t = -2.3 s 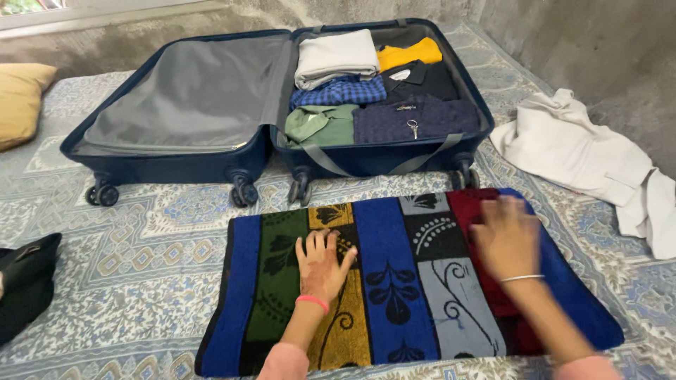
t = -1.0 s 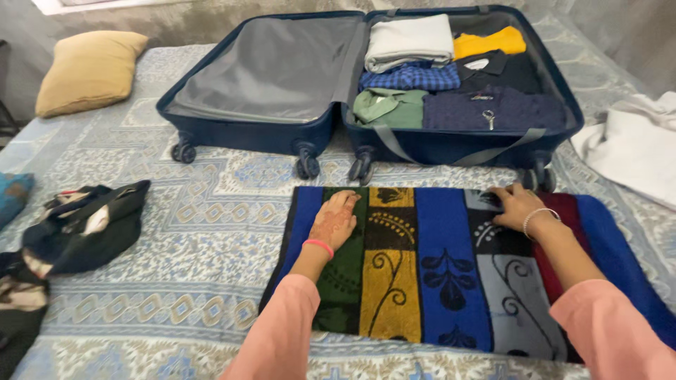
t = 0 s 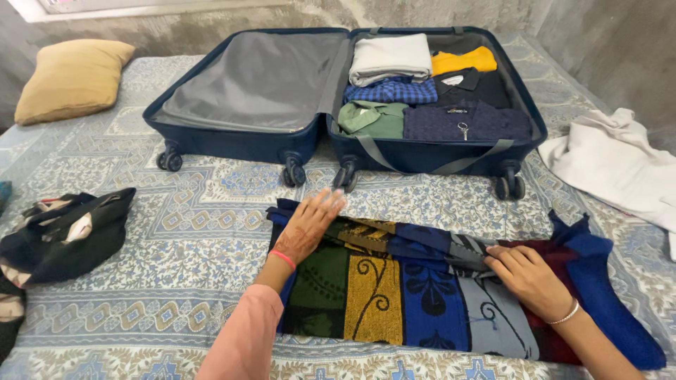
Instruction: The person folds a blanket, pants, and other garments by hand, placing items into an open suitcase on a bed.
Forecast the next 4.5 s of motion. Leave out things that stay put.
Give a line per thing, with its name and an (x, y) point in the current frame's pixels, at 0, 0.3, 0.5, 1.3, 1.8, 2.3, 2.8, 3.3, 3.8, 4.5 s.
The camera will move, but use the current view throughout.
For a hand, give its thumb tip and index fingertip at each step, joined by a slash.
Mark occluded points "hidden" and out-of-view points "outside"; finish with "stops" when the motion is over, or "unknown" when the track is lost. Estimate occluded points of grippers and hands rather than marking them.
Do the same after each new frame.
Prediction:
multicolored striped blanket: (444, 285) (434, 268) (440, 210) (434, 248) (431, 248) (430, 247) (438, 245) (430, 242) (401, 261) (430, 260)
left hand: (323, 225)/(343, 201) (306, 198)/(318, 190) (296, 150)/(310, 138) (288, 301)/(315, 284) (320, 282)/(325, 274) (327, 292)/(337, 284) (309, 237)/(284, 222) (290, 199)/(293, 190) (319, 194)/(319, 180) (395, 216)/(381, 189)
right hand: (504, 271)/(490, 255) (532, 230)/(524, 212) (573, 155)/(566, 149) (606, 309)/(588, 293) (589, 300)/(575, 290) (515, 315)/(511, 301) (412, 234)/(420, 207) (373, 226)/(382, 200) (349, 211)/(338, 198) (483, 231)/(468, 236)

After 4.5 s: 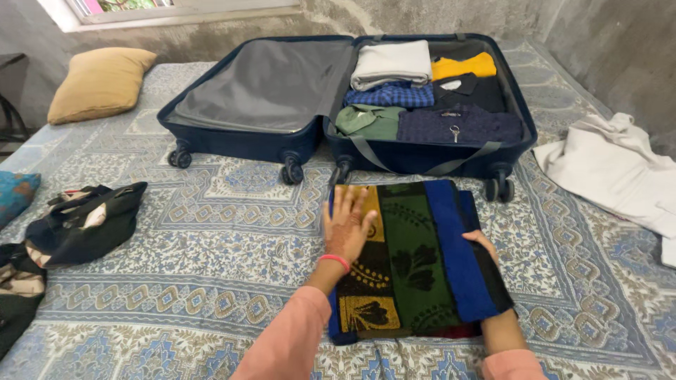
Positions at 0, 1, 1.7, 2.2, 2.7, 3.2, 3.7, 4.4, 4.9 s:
multicolored striped blanket: (412, 259) (416, 257) (412, 259) (412, 264) (404, 124) (393, 111) (395, 113) (388, 111) (390, 105)
left hand: (378, 215)/(366, 190) (392, 219)/(375, 193) (386, 222)/(374, 198) (357, 247)/(334, 237) (343, 116)/(338, 113) (349, 104)/(330, 99) (344, 113)/(344, 98) (382, 105)/(368, 91) (360, 122)/(351, 102)
right hand: (466, 233)/(451, 238) (410, 215)/(423, 191) (442, 247)/(460, 223) (457, 246)/(467, 246) (461, 102)/(465, 101) (433, 102)/(454, 96) (432, 107)/(442, 99) (398, 107)/(415, 94) (410, 125)/(421, 109)

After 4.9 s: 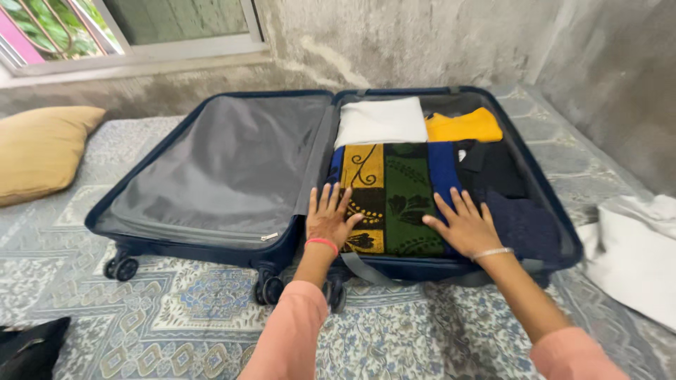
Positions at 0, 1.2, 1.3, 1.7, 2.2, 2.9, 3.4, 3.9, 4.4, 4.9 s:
white pants: (636, 253) (636, 253) (636, 253) (668, 268) (674, 290) (644, 298) (476, 291) (483, 294) (476, 295) (503, 289)
left hand: (361, 215)/(347, 187) outside outside outside outside outside outside/(246, 369) outside outside outside
right hand: (429, 221)/(440, 194) outside outside outside outside outside outside outside outside outside/(507, 367)

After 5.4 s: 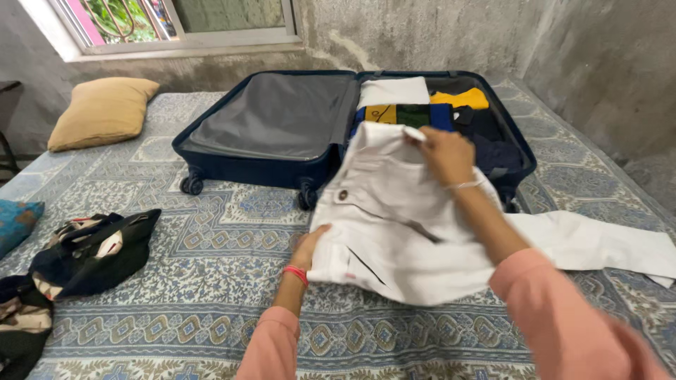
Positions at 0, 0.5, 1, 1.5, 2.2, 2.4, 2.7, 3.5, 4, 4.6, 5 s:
white pants: (444, 232) (446, 249) (460, 253) (469, 249) (462, 246) (453, 251) (457, 252) (470, 263) (478, 263) stops
left hand: (335, 231)/(340, 232) (304, 267)/(306, 251) (310, 274)/(306, 254) (360, 251)/(355, 217) (466, 288)/(471, 248) (457, 286)/(462, 253) (462, 297)/(470, 265) (457, 308)/(465, 299) (469, 270)/(469, 240) (475, 283)/(488, 263) (478, 271)/(484, 264)
right hand: (415, 146)/(415, 143) (356, 284)/(348, 259) (367, 298)/(360, 278) (599, 274)/(611, 269) (564, 225)/(567, 220) (560, 239)/(566, 240) (631, 231)/(624, 234) outside (628, 285)/(625, 263) (638, 300)/(650, 263) (626, 266)/(622, 256)

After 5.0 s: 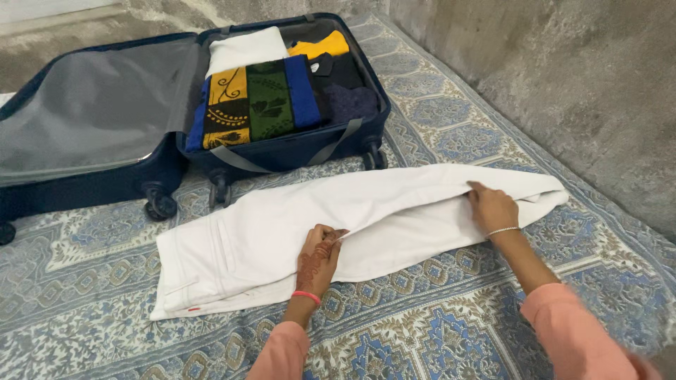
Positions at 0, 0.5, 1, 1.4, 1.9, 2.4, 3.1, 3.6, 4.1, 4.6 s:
white pants: (349, 224) (351, 235) (360, 234) (317, 243) (313, 244) (311, 244) (327, 239) (328, 246) stops
left hand: (339, 241)/(344, 231) (343, 259)/(352, 250) (343, 288)/(355, 276) (188, 233)/(223, 215) (183, 250)/(175, 235) (184, 255)/(169, 224) (376, 246)/(365, 215) stops
right hand: (473, 193)/(470, 183) (505, 208)/(503, 194) (526, 208)/(536, 198) (335, 195)/(324, 173) (299, 252)/(294, 227) (326, 242)/(326, 214) (371, 196)/(374, 195) (491, 214)/(518, 211) (565, 183)/(535, 169) (538, 203)/(552, 202)

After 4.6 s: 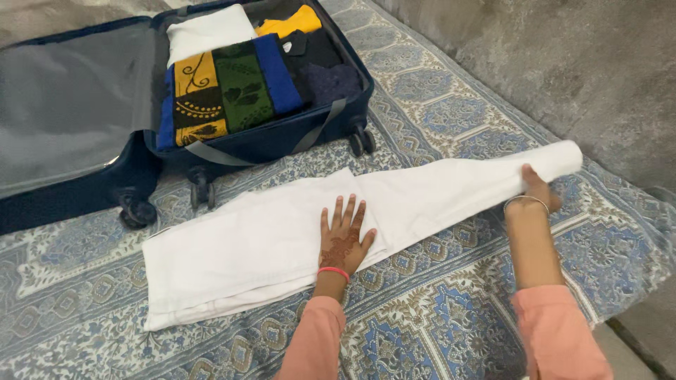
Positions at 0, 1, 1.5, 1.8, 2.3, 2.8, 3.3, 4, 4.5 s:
white pants: (322, 232) (269, 243) (261, 245) (274, 245) (282, 236) (324, 210) (327, 219) (326, 220) (320, 223)
left hand: (374, 229)/(362, 200) (158, 256)/(164, 243) (167, 260)/(145, 252) (177, 258)/(133, 267) (166, 238)/(178, 230) (353, 181)/(343, 185) (329, 199)/(303, 170) (295, 180)/(282, 172) (260, 203)/(249, 198)
right hand: (525, 168)/(537, 165) (259, 245)/(262, 227) (312, 232)/(318, 201) (262, 225)/(273, 192) (237, 220)/(246, 197) (364, 165)/(337, 171) (362, 205)/(382, 171) (322, 202)/(333, 170) (325, 196)/(329, 168)

